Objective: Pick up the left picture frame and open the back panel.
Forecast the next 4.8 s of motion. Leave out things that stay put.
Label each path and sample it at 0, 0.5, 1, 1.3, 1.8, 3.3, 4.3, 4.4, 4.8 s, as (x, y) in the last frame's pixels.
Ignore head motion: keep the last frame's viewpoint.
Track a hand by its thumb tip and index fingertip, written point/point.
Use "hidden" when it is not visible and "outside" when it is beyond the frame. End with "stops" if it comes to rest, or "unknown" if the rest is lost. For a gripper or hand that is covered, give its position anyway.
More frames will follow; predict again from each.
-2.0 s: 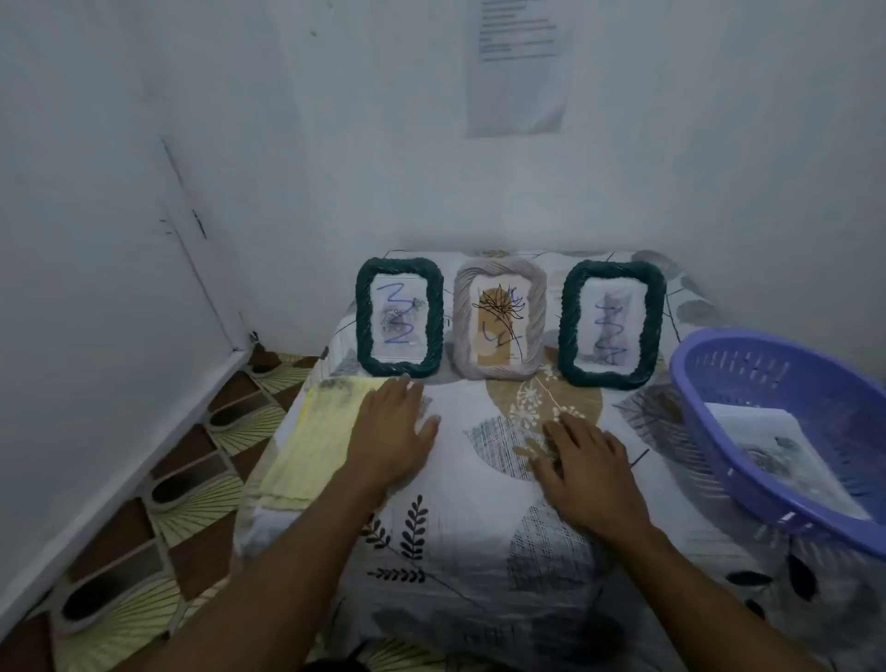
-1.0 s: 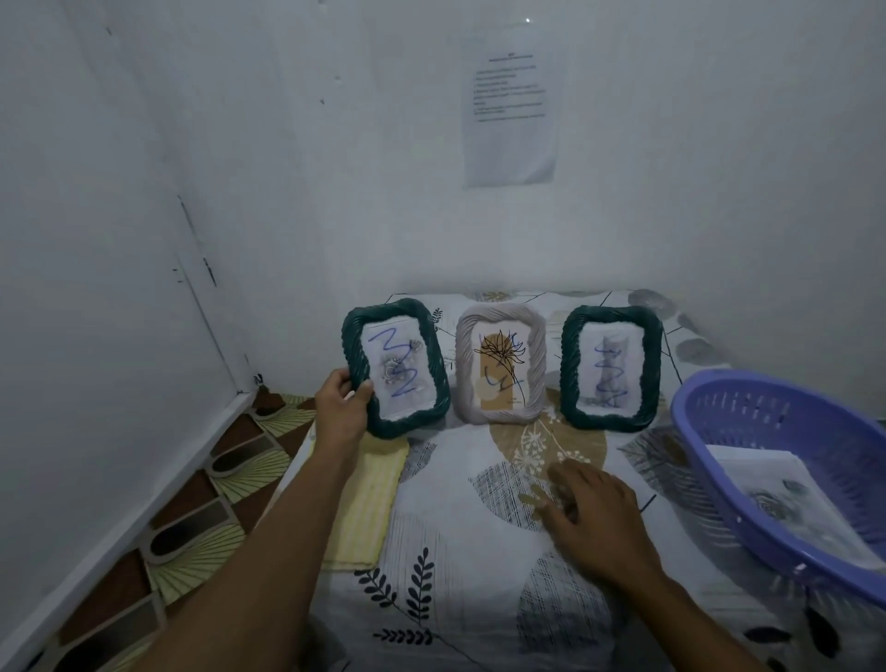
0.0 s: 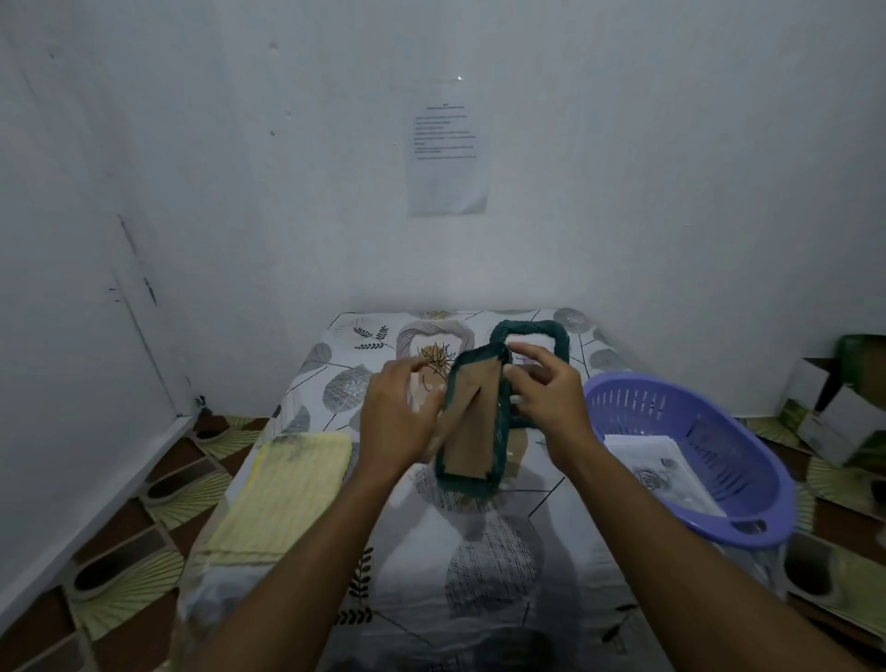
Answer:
green woven picture frame: (475, 420) (462, 476) (467, 483) (468, 486) (482, 469) (478, 449) (502, 487) stops
brown cardboard back panel: (472, 418) (462, 473) (467, 480) (468, 483) (480, 466) (478, 446) (504, 483) (505, 483) (513, 474)
left hand: (441, 382)/(425, 357) (427, 406)/(423, 394) (423, 414)/(426, 399) (425, 416)/(428, 400) (426, 437)/(431, 416) (441, 476)/(431, 420) (476, 467)/(483, 455) (482, 468)/(492, 456) (495, 454)/(496, 445)
right hand: (507, 367)/(506, 344) (500, 412)/(506, 403) (502, 415)/(509, 413) (511, 422)/(512, 411) (525, 411)/(523, 402) (527, 486)/(527, 436) (554, 476)/(539, 469) stops

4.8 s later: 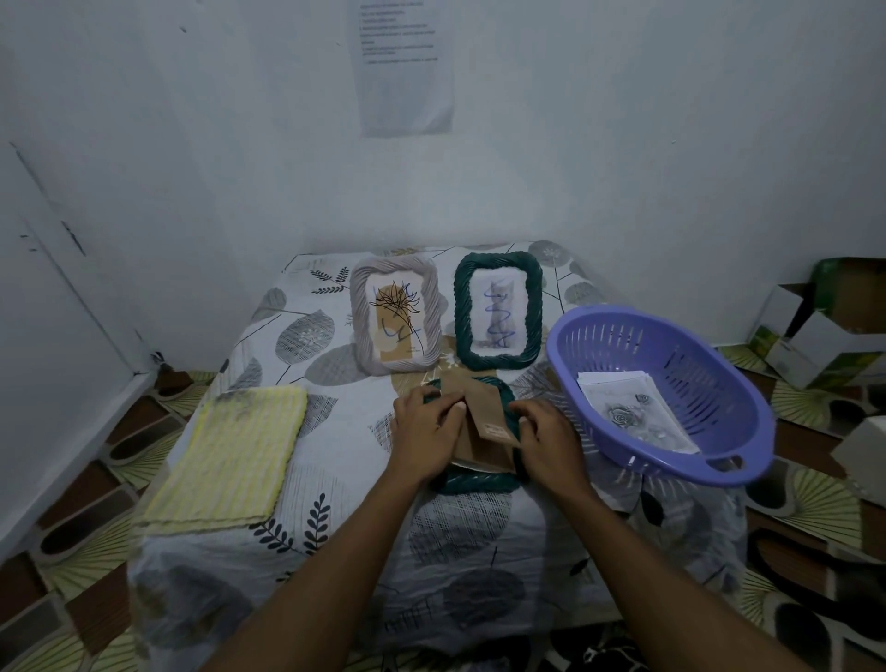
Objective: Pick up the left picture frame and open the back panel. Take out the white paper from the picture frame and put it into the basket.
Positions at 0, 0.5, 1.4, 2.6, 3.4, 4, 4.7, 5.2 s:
brown cardboard back panel: (478, 421) (475, 424) (371, 439) (353, 448) stops
white paper with gray sketch: hidden hidden (466, 433) (468, 431) (460, 417) (532, 405) (576, 427) (570, 432)
white paper with gray flower drawing: (633, 412) (633, 412) (633, 412) (633, 412) (633, 412) (633, 412) (633, 412) (589, 392)
purple plastic basket: (659, 395) (659, 395) (659, 395) (659, 395) (659, 395) (676, 384) (653, 391) (653, 395)
left hand: (459, 400)/(461, 390) (457, 403)/(463, 398) (330, 422)/(340, 404) (453, 426)/(434, 403) (429, 413)/(429, 412) (493, 402)/(494, 404) (536, 407)/(539, 419) (579, 373)/(551, 345)
right hand: (525, 416)/(511, 407) (524, 416)/(510, 407) (496, 423)/(491, 408) (502, 422)/(503, 400) (501, 417)/(504, 400) (588, 371)/(590, 357) (565, 380)/(569, 373) (586, 405)/(608, 401)

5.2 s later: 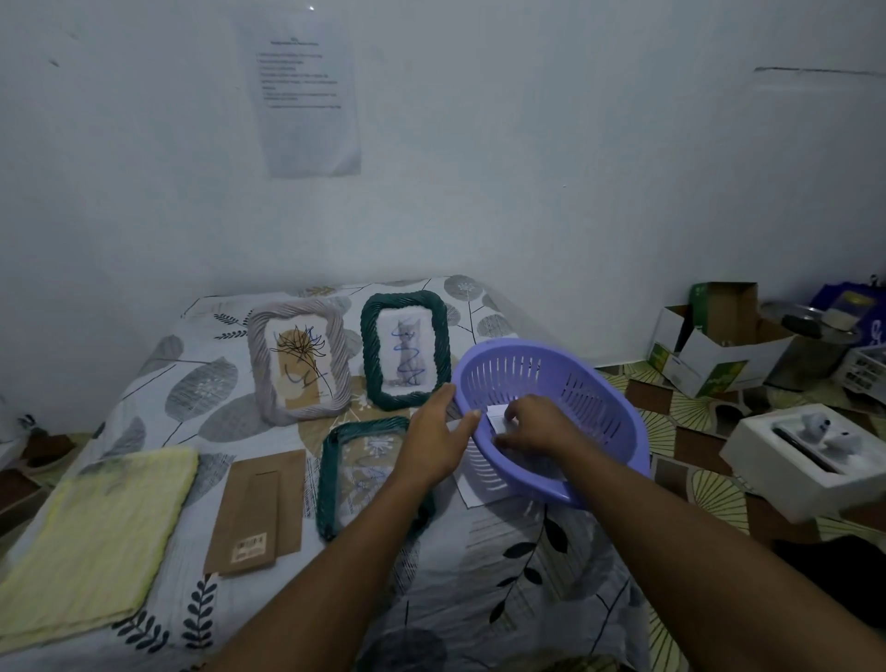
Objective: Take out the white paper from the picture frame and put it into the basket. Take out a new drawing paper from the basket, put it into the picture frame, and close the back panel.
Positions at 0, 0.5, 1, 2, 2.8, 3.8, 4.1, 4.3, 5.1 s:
brown cardboard back panel: (257, 511) (257, 511) (257, 511) (257, 511) (257, 511) (257, 511) (243, 504) (267, 506) (359, 453)
white paper with gray flower drawing: (504, 421) (529, 444) (448, 383) (371, 481) (366, 480) (365, 480) (362, 480) (361, 480) (368, 515)
left hand: (478, 409)/(454, 382) (478, 407)/(451, 379) (413, 384)/(411, 370) (344, 480)/(332, 455) (340, 479)/(327, 452) (343, 481)/(327, 453) (311, 457)/(301, 441) (272, 487)/(236, 481) (360, 429)/(336, 430)
right hand: (493, 438)/(514, 431) (516, 420)/(526, 432) (465, 354)/(458, 361) (385, 464)/(392, 442) (384, 467)/(390, 443) (385, 467)/(392, 443) (385, 467)/(392, 444) (385, 466)/(390, 445) (381, 430)/(384, 409)

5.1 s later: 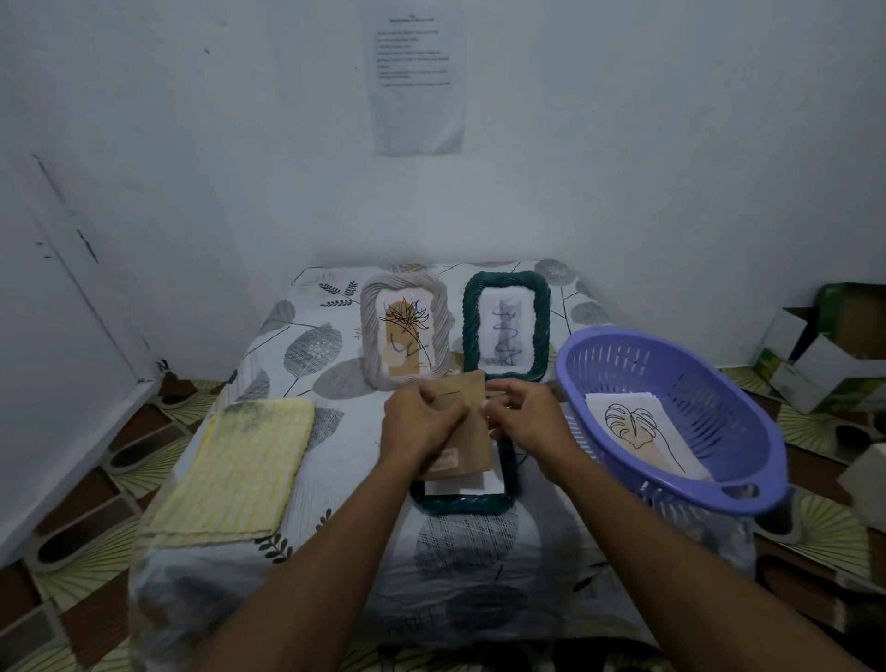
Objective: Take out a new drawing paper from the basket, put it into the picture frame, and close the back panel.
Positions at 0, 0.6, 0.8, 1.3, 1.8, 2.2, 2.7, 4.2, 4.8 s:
brown cardboard back panel: (454, 424) (463, 440) (462, 443) (462, 447) (462, 450) (462, 446) (461, 449) stops
left hand: (468, 400)/(442, 399) (438, 432)/(434, 405) (442, 435)/(438, 407) (443, 434)/(437, 411) (440, 439)/(437, 416) (439, 431)/(436, 408) (439, 438)/(435, 415) (435, 442)/(432, 413) (425, 508)/(412, 486)
right hand: (486, 404)/(487, 385) (494, 426)/(495, 400) (491, 427)/(493, 402) (489, 433)/(492, 409) (486, 433)/(486, 413) (485, 428)/(485, 406) (485, 436)/(483, 417) (488, 430)/(483, 413) (494, 506)/(507, 489)

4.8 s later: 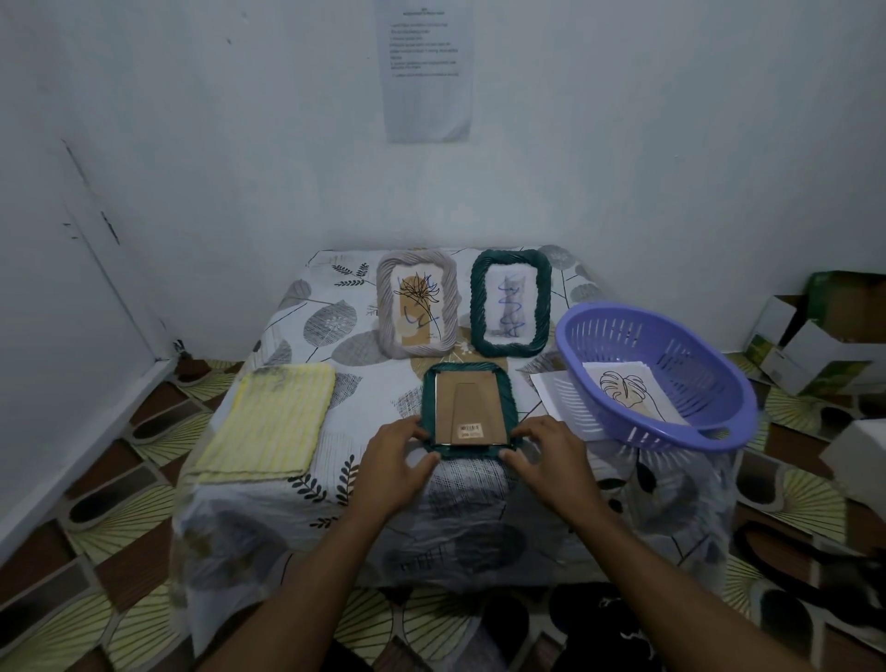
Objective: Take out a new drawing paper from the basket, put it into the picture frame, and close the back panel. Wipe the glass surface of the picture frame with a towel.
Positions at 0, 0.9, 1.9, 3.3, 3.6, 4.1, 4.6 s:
green woven picture frame: (468, 410) (469, 411) (471, 407) (452, 394) (429, 405) (411, 407) (423, 404)
white paper with gray flower drawing: hidden hidden hidden (452, 392) (431, 401) (413, 405) (425, 402)
yellow checked towel: (270, 421) (270, 421) (270, 421) (270, 421) (271, 423) (301, 436) (314, 432)
left hand: (438, 454)/(426, 435) (444, 452)/(436, 437) (467, 402)/(460, 389) (369, 367)/(381, 377) (280, 394)/(254, 380) (315, 409)/(273, 374) (312, 378)/(308, 383)
right hand: (499, 453)/(510, 439) (500, 451)/(502, 434) (531, 407)/(516, 391) (497, 373)/(487, 365) (472, 381)/(459, 370) (450, 380)/(438, 370) (461, 378)/(452, 368)

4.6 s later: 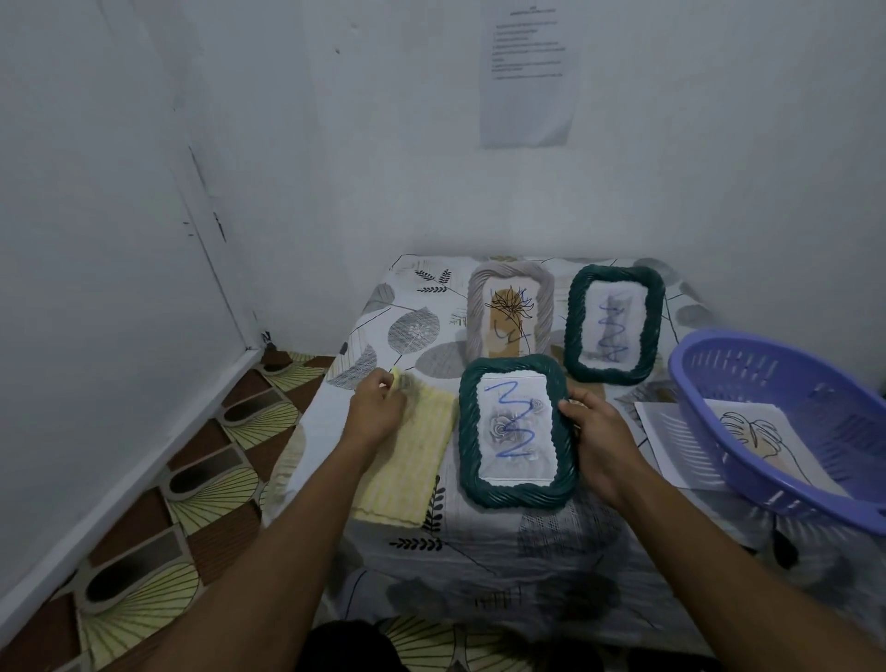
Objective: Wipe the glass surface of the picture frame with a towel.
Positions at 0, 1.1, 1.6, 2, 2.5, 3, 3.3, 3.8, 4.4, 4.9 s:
green woven picture frame: (516, 431) (539, 422) (541, 429) (547, 435) (549, 429) (564, 410) (563, 419) stops
white paper with gray flower drawing: (516, 428) (546, 417) (557, 428) (563, 434) (564, 429) (564, 407) (567, 416) stops
yellow checked towel: (401, 448) (434, 458) (447, 446) (453, 446) (461, 437) (465, 453) (463, 456) stops
left hand: (400, 390)/(397, 395) (545, 464)/(534, 410) (547, 444)/(549, 402) (544, 440)/(552, 400) (549, 422)/(550, 388) (544, 477)/(547, 436) (549, 468)/(548, 430) (544, 488)/(543, 450) (550, 480)/(544, 441) (547, 474)/(534, 427)
right hand: (560, 406)/(548, 394) (584, 397)/(573, 379) (586, 405)/(574, 387) (592, 409)/(579, 391) (598, 405)/(585, 386) (616, 388)/(603, 371) (614, 395)/(601, 377) (620, 397)/(608, 381) (612, 399)/(599, 384) (614, 401)/(605, 384)

